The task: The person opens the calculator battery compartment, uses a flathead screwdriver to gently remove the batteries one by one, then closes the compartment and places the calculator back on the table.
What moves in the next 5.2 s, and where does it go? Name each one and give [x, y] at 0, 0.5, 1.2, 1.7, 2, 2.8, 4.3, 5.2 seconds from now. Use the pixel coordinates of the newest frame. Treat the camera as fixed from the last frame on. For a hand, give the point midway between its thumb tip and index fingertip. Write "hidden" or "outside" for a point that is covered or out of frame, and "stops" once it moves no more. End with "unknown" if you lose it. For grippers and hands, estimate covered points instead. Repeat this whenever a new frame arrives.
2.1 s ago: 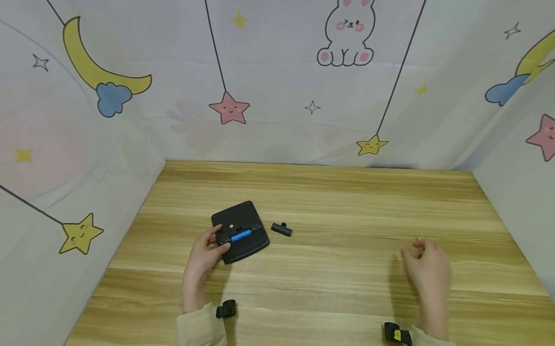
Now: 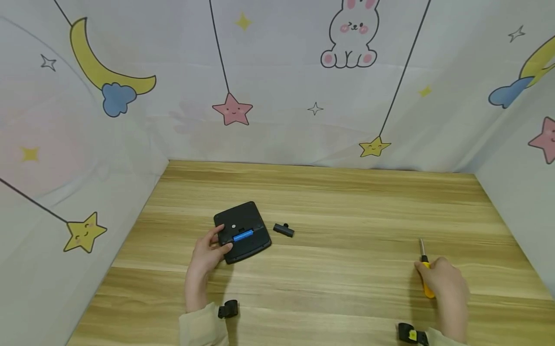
yellow-handled flathead screwdriver: [426, 266] [420, 264] [403, 257] [392, 248] [385, 244] [374, 237] [333, 243] [318, 244]
right hand: [416, 264] [409, 266] [394, 260] [384, 251] [377, 245] [367, 237] [327, 245] [313, 246]

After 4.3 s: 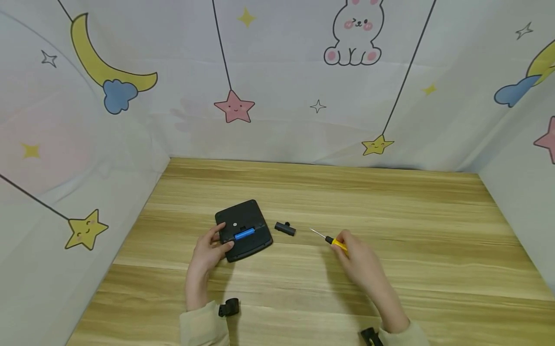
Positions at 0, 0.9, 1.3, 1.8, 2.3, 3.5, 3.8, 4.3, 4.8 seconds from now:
yellow-handled flathead screwdriver: [335, 242] [320, 243] [309, 243] [297, 245] [286, 240] [269, 233] [265, 234] [263, 230] [273, 224]
right hand: [328, 244] [314, 245] [304, 245] [293, 247] [283, 242] [264, 234] [258, 234] [254, 230] [264, 225]

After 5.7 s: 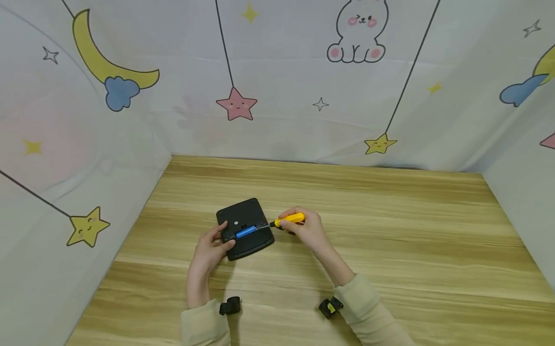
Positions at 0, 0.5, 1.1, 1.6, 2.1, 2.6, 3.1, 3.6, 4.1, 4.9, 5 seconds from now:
yellow-handled flathead screwdriver: [281, 222] [280, 223] [280, 224] [280, 226] [286, 226] [296, 225] [311, 222] [323, 222] [330, 222] stops
right hand: [276, 220] [275, 221] [275, 221] [276, 223] [284, 226] [295, 225] [309, 224] [320, 223] [327, 223] stops

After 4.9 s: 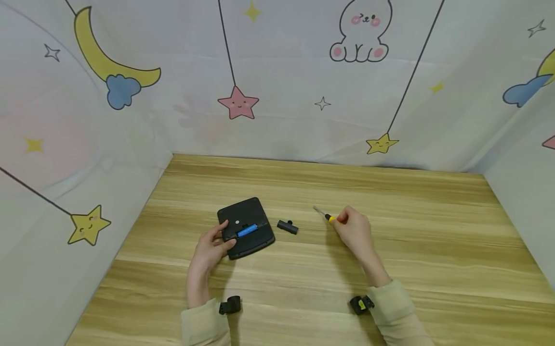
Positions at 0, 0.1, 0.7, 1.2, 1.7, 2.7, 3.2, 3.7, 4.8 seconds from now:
right hand: [329, 221] [328, 222] [326, 225] [326, 225] [326, 223] [314, 214] [297, 218] [280, 223] [254, 231]

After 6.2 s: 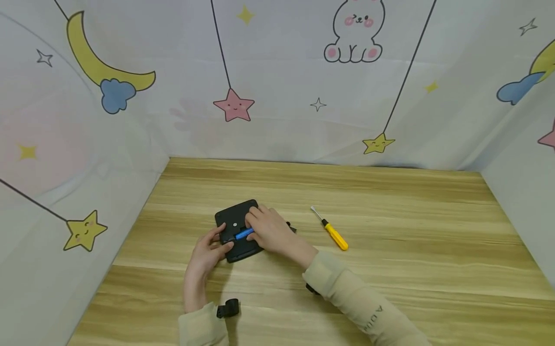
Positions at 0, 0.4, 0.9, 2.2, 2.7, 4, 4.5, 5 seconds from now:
blue battery: [245, 234] [245, 233] [245, 234] [256, 240] [265, 246] [277, 257] stops
right hand: [243, 231] [244, 231] [242, 229] [253, 238] [261, 244] [271, 253] stops

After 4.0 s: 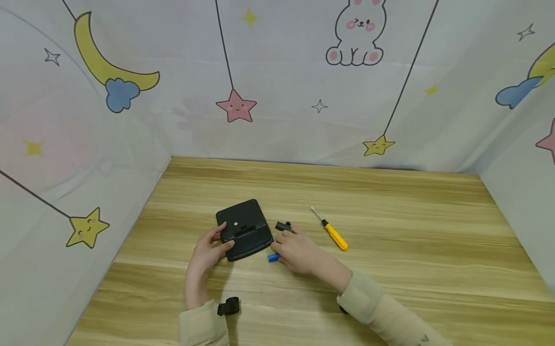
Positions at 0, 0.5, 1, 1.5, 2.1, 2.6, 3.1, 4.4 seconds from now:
right hand: [271, 253] [273, 254] [271, 255] [279, 234] [282, 224] [281, 226] [282, 226] [274, 220]

